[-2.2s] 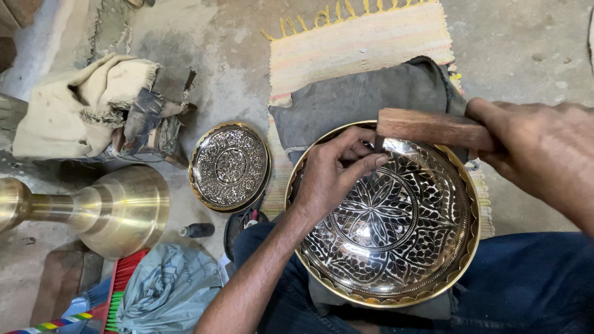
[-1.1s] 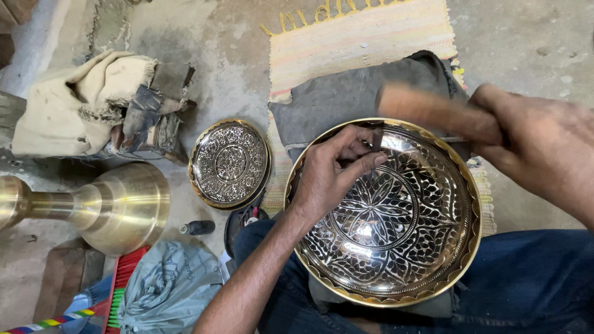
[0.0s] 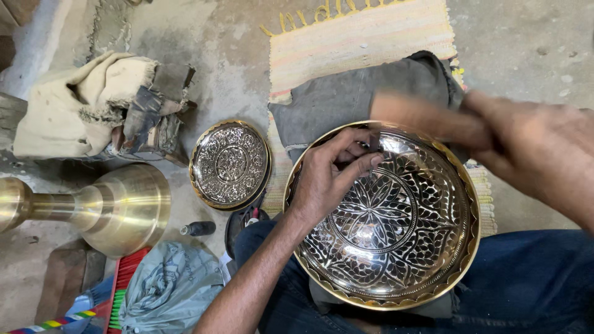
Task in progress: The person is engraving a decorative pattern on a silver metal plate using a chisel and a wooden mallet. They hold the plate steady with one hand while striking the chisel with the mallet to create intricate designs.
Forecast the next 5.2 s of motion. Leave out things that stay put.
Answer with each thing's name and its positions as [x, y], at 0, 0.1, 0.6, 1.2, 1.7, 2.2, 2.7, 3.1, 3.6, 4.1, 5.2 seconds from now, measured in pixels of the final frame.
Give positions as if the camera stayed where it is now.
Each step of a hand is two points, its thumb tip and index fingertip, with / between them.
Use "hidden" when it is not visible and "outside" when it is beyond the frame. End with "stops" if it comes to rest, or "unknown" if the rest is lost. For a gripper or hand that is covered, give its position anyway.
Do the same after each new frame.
large engraved metal plate with gold rim: [382, 214] [383, 215] [383, 217] [381, 219] [380, 221] [380, 227] [377, 239] [378, 240] [376, 237] [377, 176] [380, 186]
wooden mallet stick: [436, 122] [434, 127] [433, 115] [432, 135] [428, 135] [425, 143] [421, 153] [423, 154] [482, 196] [499, 155] [426, 47]
small metal chisel: [374, 143] [372, 143] [371, 143] [370, 150] [368, 153] [368, 160] [364, 171] [365, 172] [323, 182] [283, 191] [376, 125]
left hand: [375, 159]/[374, 140] [374, 159]/[373, 141] [374, 160]/[371, 142] [373, 163]/[370, 146] [373, 166]/[368, 148] [372, 172]/[367, 154] [369, 183]/[362, 166] [371, 183]/[363, 167] [285, 226]/[288, 219] [295, 177]/[298, 172] [384, 138]/[375, 114]
right hand: [468, 152]/[476, 129] [464, 144]/[472, 123] [462, 145]/[470, 116] [465, 152]/[473, 128] [459, 148]/[467, 119] [462, 158]/[474, 134] [454, 165]/[459, 143] [458, 165]/[466, 146] [463, 229]/[467, 201] [464, 177]/[481, 163] [455, 87]/[460, 44]

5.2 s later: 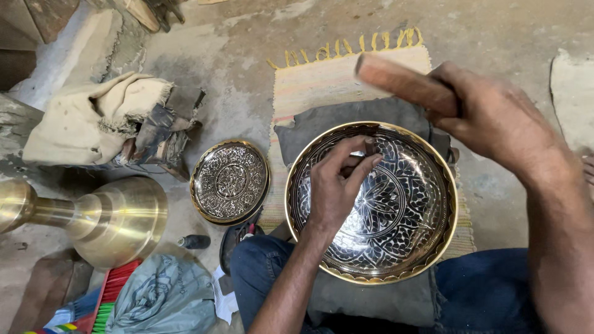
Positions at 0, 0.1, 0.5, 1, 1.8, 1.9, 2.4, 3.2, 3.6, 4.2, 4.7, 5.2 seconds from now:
large engraved metal plate with gold rim: [371, 202] [372, 202] [372, 201] [371, 200] [372, 201] [372, 201] [371, 201] [372, 201] [371, 202] [372, 204] [376, 206] [387, 214]
wooden mallet stick: [411, 87] [404, 103] [408, 122] [414, 132] [408, 115] [410, 108] [413, 133] [410, 117] [404, 116] [464, 207] [452, 153] [449, 114]
small metal chisel: [369, 148] [369, 148] [369, 149] [367, 152] [367, 150] [366, 150] [365, 151] [355, 157] [288, 248] [293, 155] [289, 152] [308, 187]
left hand: [376, 160]/[368, 140] [375, 161]/[368, 141] [374, 165]/[367, 143] [373, 163]/[367, 143] [372, 163]/[366, 143] [371, 163]/[365, 143] [370, 161]/[363, 145] [358, 166]/[348, 150] [296, 246]/[283, 235] [303, 160]/[294, 147] [298, 158]/[288, 146] [320, 197]/[310, 183]
right hand: [435, 121]/[438, 87] [422, 127]/[419, 88] [430, 135]/[428, 102] [438, 140]/[442, 106] [439, 136]/[447, 113] [439, 134]/[447, 111] [439, 142]/[441, 110] [434, 134]/[439, 111] [416, 151]/[421, 121] [456, 236]/[471, 223] [450, 190]/[460, 156] [445, 152]/[458, 130]

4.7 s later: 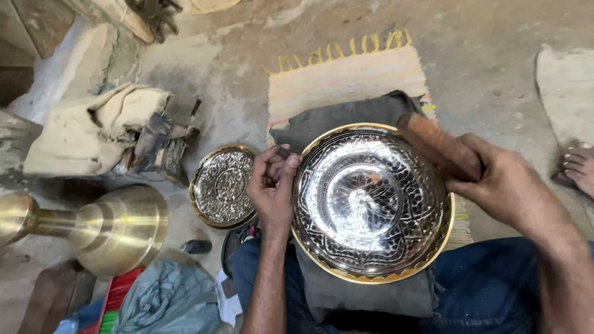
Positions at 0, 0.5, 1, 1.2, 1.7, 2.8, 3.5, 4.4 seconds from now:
large engraved metal plate with gold rim: [371, 202] [382, 209] [383, 209] [381, 209] [380, 200] [380, 199] [375, 202] [375, 199]
wooden mallet stick: [443, 148] [438, 111] [435, 133] [438, 134] [469, 146] [481, 114] [445, 107] [444, 175]
small metal chisel: [285, 154] [305, 188] [306, 169] [261, 201] [278, 141] [323, 145] [362, 144] [385, 150]
left hand: [294, 160]/[284, 148] [317, 196]/[307, 183] [317, 171]/[307, 158] [268, 202]/[264, 191] [281, 147]/[288, 145] [333, 160]/[327, 143] [369, 155]/[362, 137] [383, 164]/[385, 139]
right hand: [443, 184]/[451, 151] [436, 148]/[448, 126] [439, 169]/[430, 136] [442, 169]/[434, 137] [444, 171]/[446, 147] [453, 145]/[468, 122] [442, 130]/[454, 97] [460, 217]/[472, 168]

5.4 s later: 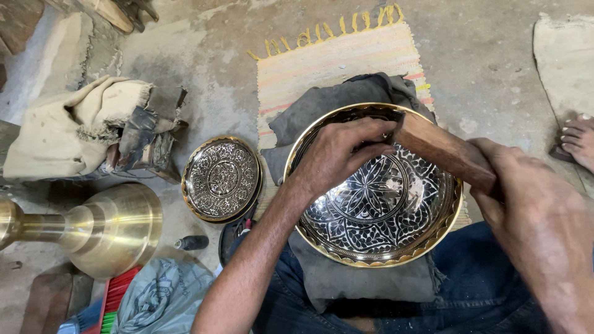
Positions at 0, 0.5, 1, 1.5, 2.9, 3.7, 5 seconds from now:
wooden mallet stick: [447, 153] [459, 146] [467, 137] [452, 144] [447, 138] [466, 112] [445, 108]
left hand: [390, 155]/[394, 127] [390, 153]/[393, 124] [388, 153]/[389, 124] [389, 150]/[390, 122] [387, 148]/[387, 122] [383, 147]/[382, 117] [383, 146]/[380, 116]
right hand: [475, 186]/[487, 139] [476, 184]/[487, 137] [479, 179]/[489, 133] [476, 178]/[484, 129] [478, 171]/[483, 129] [476, 158]/[485, 121] [472, 148]/[478, 115]

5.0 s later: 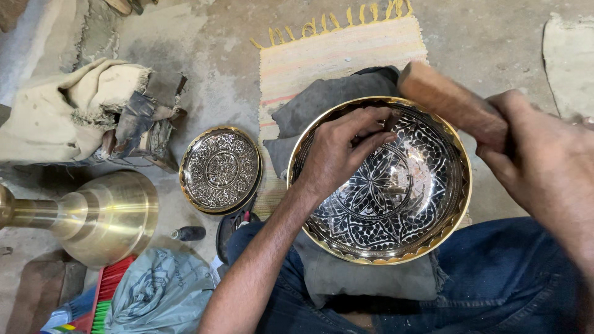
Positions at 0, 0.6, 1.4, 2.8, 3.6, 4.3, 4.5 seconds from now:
wooden mallet stick: [457, 105] [455, 110] [449, 118] [456, 87] [446, 107] [442, 111] [437, 103]
small metal chisel: [391, 122] [388, 123] [385, 124] [383, 120] [380, 120] stops
left hand: [391, 142]/[389, 111] [390, 141]/[387, 116] [389, 140]/[384, 112] [385, 138]/[381, 111] [384, 138]/[376, 112] stops
right hand: [481, 148]/[490, 114] [480, 141]/[489, 107] [486, 148]/[489, 118] [478, 137]/[486, 107] [474, 137]/[480, 104] [477, 133]/[482, 103] [472, 131]/[479, 104]

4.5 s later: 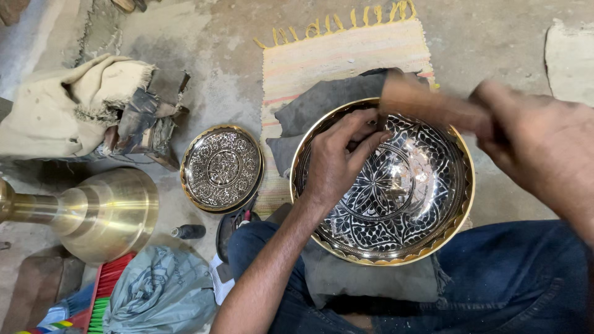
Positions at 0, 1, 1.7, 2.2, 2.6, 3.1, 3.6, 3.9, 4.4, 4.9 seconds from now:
large engraved metal plate with gold rim: [382, 181] [382, 182] [383, 182] [383, 183] [384, 182] [383, 182] [384, 183] [383, 182] [384, 182] [388, 192]
wooden mallet stick: [441, 106] [434, 109] [424, 107] [424, 99] [425, 104] [417, 106] [418, 102] [410, 80] [411, 77] [464, 90]
small metal chisel: [381, 122] [375, 125] [371, 128] [370, 124] [371, 126] [369, 130] [369, 127] [367, 126] [366, 129] [243, 164]
left hand: [385, 137]/[376, 112] [380, 137]/[371, 121] [380, 138]/[367, 121] [377, 139]/[367, 120] [378, 138]/[367, 122] [377, 139]/[365, 123] [376, 139]/[364, 122] [375, 139]/[362, 128] [376, 139]/[362, 124] [246, 159]/[238, 160]
right hand: [475, 134]/[483, 107] [470, 123]/[473, 95] [459, 113]/[471, 90] [462, 108]/[465, 87] [466, 109]/[466, 84] [453, 110]/[461, 88] [453, 103]/[460, 82] [446, 116]/[451, 83] [443, 111]/[452, 83] [453, 127]/[463, 108]

